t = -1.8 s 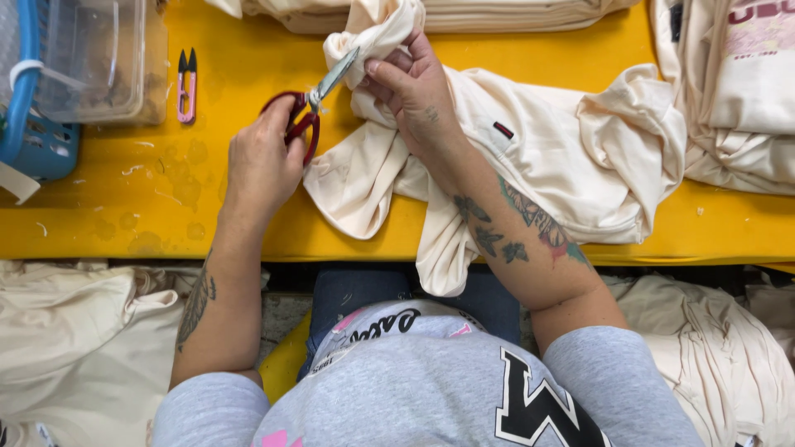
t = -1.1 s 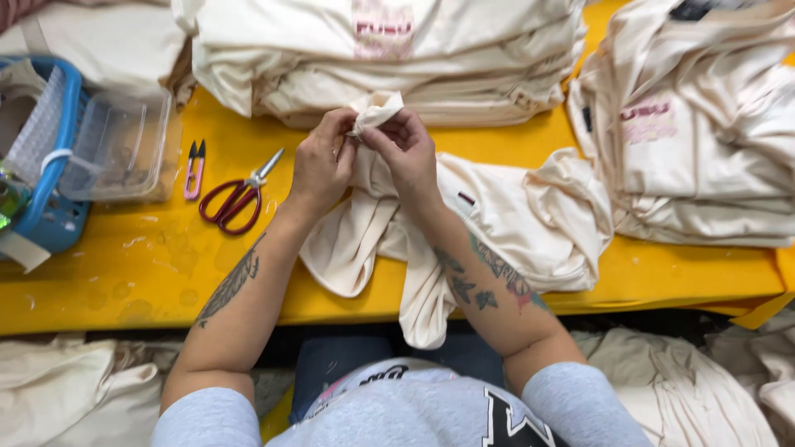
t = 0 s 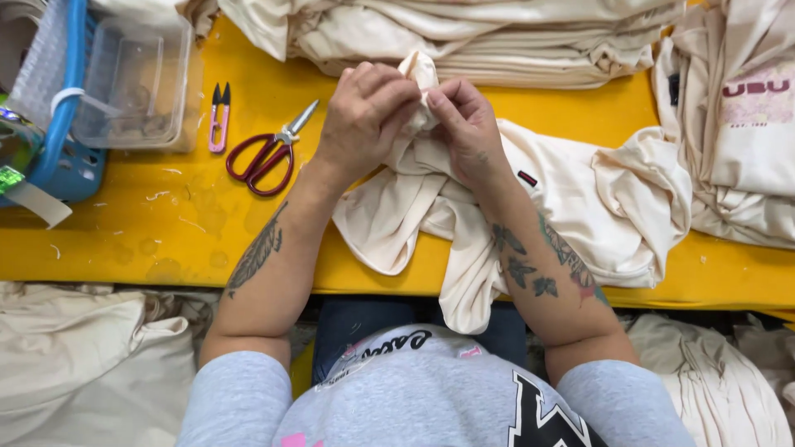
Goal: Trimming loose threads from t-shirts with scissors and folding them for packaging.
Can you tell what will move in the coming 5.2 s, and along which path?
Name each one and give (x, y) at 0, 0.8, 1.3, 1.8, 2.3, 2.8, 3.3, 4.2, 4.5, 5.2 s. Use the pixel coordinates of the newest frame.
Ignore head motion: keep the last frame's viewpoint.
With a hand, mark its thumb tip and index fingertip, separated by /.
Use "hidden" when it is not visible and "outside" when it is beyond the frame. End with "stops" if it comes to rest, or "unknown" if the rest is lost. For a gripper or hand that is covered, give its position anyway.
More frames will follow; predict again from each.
cream t-shirt: (534, 192) (544, 188) (541, 185) (545, 185) (543, 184) (542, 185) (543, 186) (538, 188) (539, 193) (536, 229)
red-handled scissors: (277, 147) (277, 147) (298, 136) (322, 171) (325, 169) (277, 154) (272, 171) stops
left hand: (417, 98)/(414, 94) (341, 139)/(347, 151) (283, 168)/(280, 149) (299, 191)/(310, 164) (297, 185)/(314, 161) (267, 176)/(260, 151) (434, 198)/(430, 199) (405, 175)/(401, 180) (382, 143)/(373, 111) (403, 234)/(405, 190)
right hand: (434, 97)/(437, 106) (427, 98)/(434, 107) (412, 108)/(419, 116) (410, 116)/(417, 124) (406, 118)/(415, 127) (405, 118)/(414, 126) (403, 119)/(410, 125) (402, 124)/(411, 133) (406, 165)/(414, 165) (435, 198)/(448, 158)

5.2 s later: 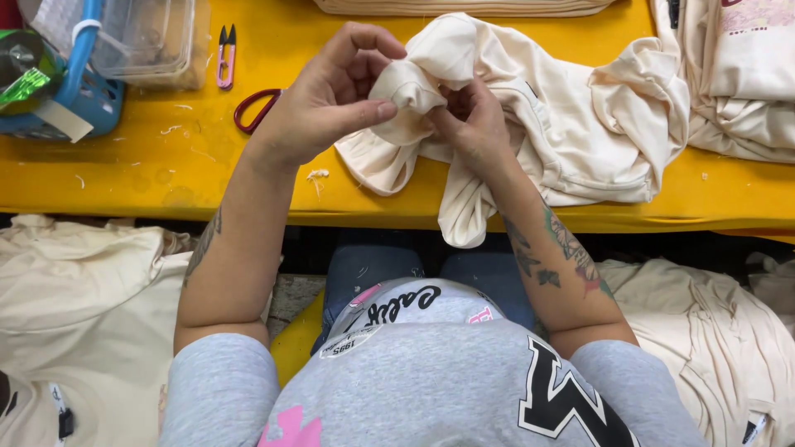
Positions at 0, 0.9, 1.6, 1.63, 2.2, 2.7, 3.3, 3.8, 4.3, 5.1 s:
cream t-shirt: (528, 118) (524, 111) (523, 129) (533, 131) (477, 113) (425, 89) (384, 82) (399, 88) (406, 91) (410, 88)
pink thread snips: (226, 57) (226, 57) (226, 57) (226, 57) (226, 57) (226, 57) (239, 58) (251, 58) (375, 127) (394, 129)
left hand: (394, 109)/(394, 60) (274, 57)/(285, 28) (534, 111)/(550, 61) (538, 116)/(563, 60) (453, 103)/(461, 90) (416, 108)/(422, 93) (250, 61)/(257, 50) (240, 70)/(241, 62) (368, 139)/(373, 105) (375, 126)/(384, 118)
right hand: (431, 110)/(444, 72) (460, 139)/(458, 131) (609, 92)/(610, 89) (603, 97)/(606, 94) (494, 136)/(497, 134) (429, 128)/(433, 120) (392, 99)/(396, 92) (412, 100)/(416, 106) (408, 105)/(417, 117) (401, 114)/(413, 124)

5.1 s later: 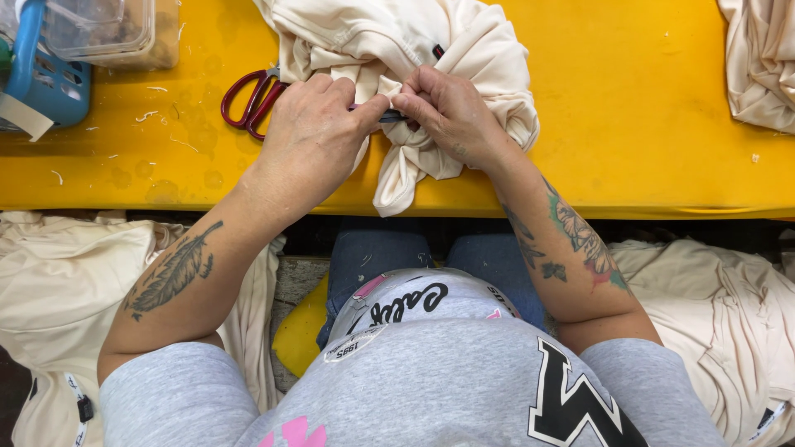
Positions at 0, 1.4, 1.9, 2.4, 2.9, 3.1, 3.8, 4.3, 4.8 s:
pink thread snips: (385, 117) (361, 129) (377, 117) (353, 108) (372, 107) (376, 107) (369, 128) (350, 123) (389, 145)
left hand: (363, 114)/(374, 105) (358, 128)/(368, 116) (378, 109)/(362, 104) (352, 121)/(354, 87) (367, 117)/(374, 86) (371, 114)/(378, 85) (382, 124)/(377, 89) (366, 107)/(360, 105) (375, 115)/(380, 115)
right hand: (394, 96)/(409, 108) (389, 130)/(385, 80) (378, 132)/(381, 74) (394, 114)/(403, 66) (397, 113)/(402, 67) (398, 114)/(402, 67) (392, 120)/(396, 70) (390, 122)/(395, 74) (391, 127)/(392, 76)

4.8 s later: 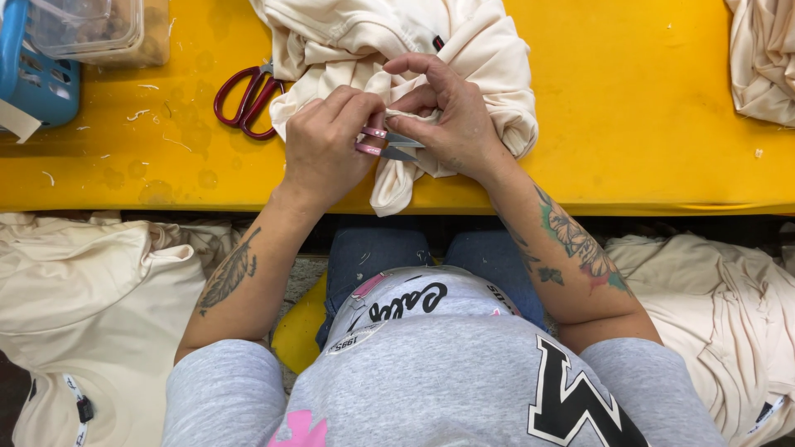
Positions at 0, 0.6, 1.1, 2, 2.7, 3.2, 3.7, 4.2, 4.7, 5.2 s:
pink thread snips: (386, 144) (362, 116) (372, 114) (367, 124) (334, 111) (368, 106) (368, 104) (372, 102) stops
left hand: (372, 113)/(377, 112) (358, 125)/(362, 92) (364, 121)/(371, 93) (361, 128)/(374, 113) (370, 108)/(359, 95) (366, 117)/(362, 93) (367, 115)/(364, 92) (371, 114)/(368, 90) stops
right hand: (388, 125)/(388, 73) (390, 121)/(396, 72) (390, 124)/(394, 75) (395, 126)/(381, 77) (388, 115)/(393, 71) (397, 103)/(399, 65) (400, 104)/(404, 61) stops

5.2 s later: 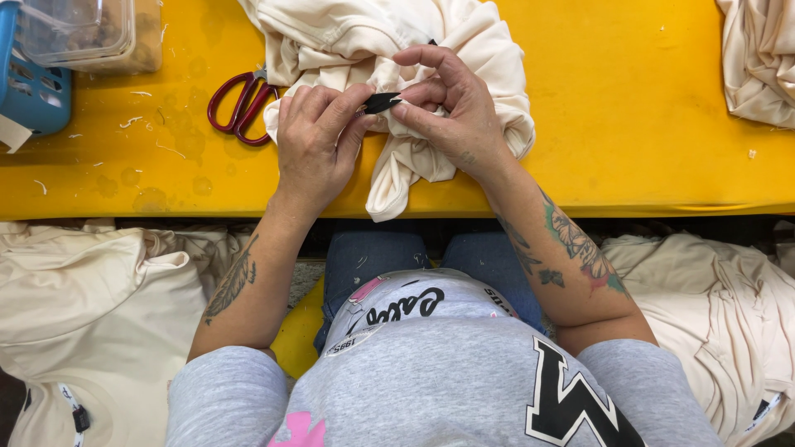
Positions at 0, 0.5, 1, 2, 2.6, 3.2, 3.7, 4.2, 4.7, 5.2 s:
cream t-shirt: (390, 65) (390, 63) (392, 64) (417, 74) (413, 76) (416, 75) (415, 79) (413, 84) (416, 84) (421, 88)
pink thread snips: (374, 103) (351, 121) (364, 131) (436, 161) (413, 128) (423, 126) (425, 132) (416, 159) (411, 138) (388, 118)
left hand: (371, 112)/(369, 89) (373, 118)/(359, 102) (357, 125)/(372, 113) (416, 138)/(430, 141) (429, 155)/(414, 108) (415, 134)/(425, 108) (418, 140)/(426, 113) (424, 138)/(429, 131) (428, 164)/(414, 121) (435, 120)/(434, 98)
right hand: (393, 108)/(400, 60) (385, 114)/(393, 70) (381, 114)/(388, 71) (442, 77)/(456, 69) (462, 84)/(489, 47) (455, 91)/(486, 49) (450, 91)/(484, 48) (438, 100)/(470, 55) (444, 97)/(472, 55) (448, 109)/(446, 69)

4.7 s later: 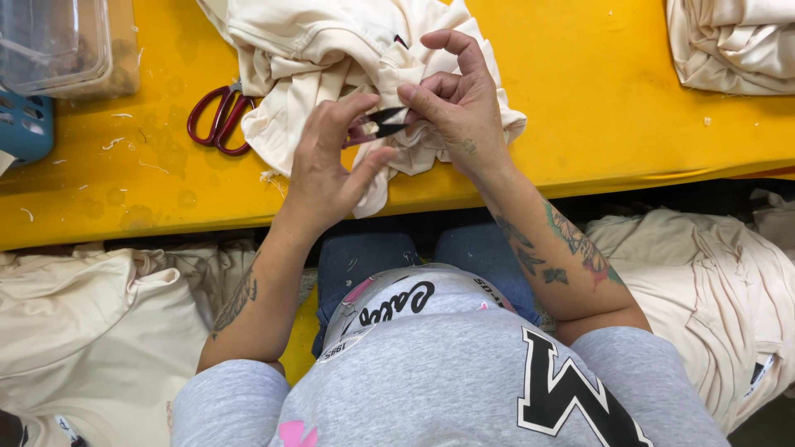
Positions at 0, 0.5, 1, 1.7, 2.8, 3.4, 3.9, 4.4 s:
cream t-shirt: (375, 77) (378, 79) (399, 89) (401, 85) (462, 72) (420, 44) (402, 49) (387, 53)
pink thread snips: (374, 127) (350, 109) (361, 51) (400, 71) (259, 116) hidden hidden hidden
left hand: (394, 151)/(375, 110) (394, 108)/(391, 87) (414, 69)/(417, 66) (442, 101)/(437, 115) (294, 98)/(293, 97) outside/(192, 7) unknown
right hand: (402, 87)/(425, 46) (406, 97)/(401, 61) (460, 70)/(469, 64) (463, 93)/(451, 90) outside/(746, 2) outside unknown

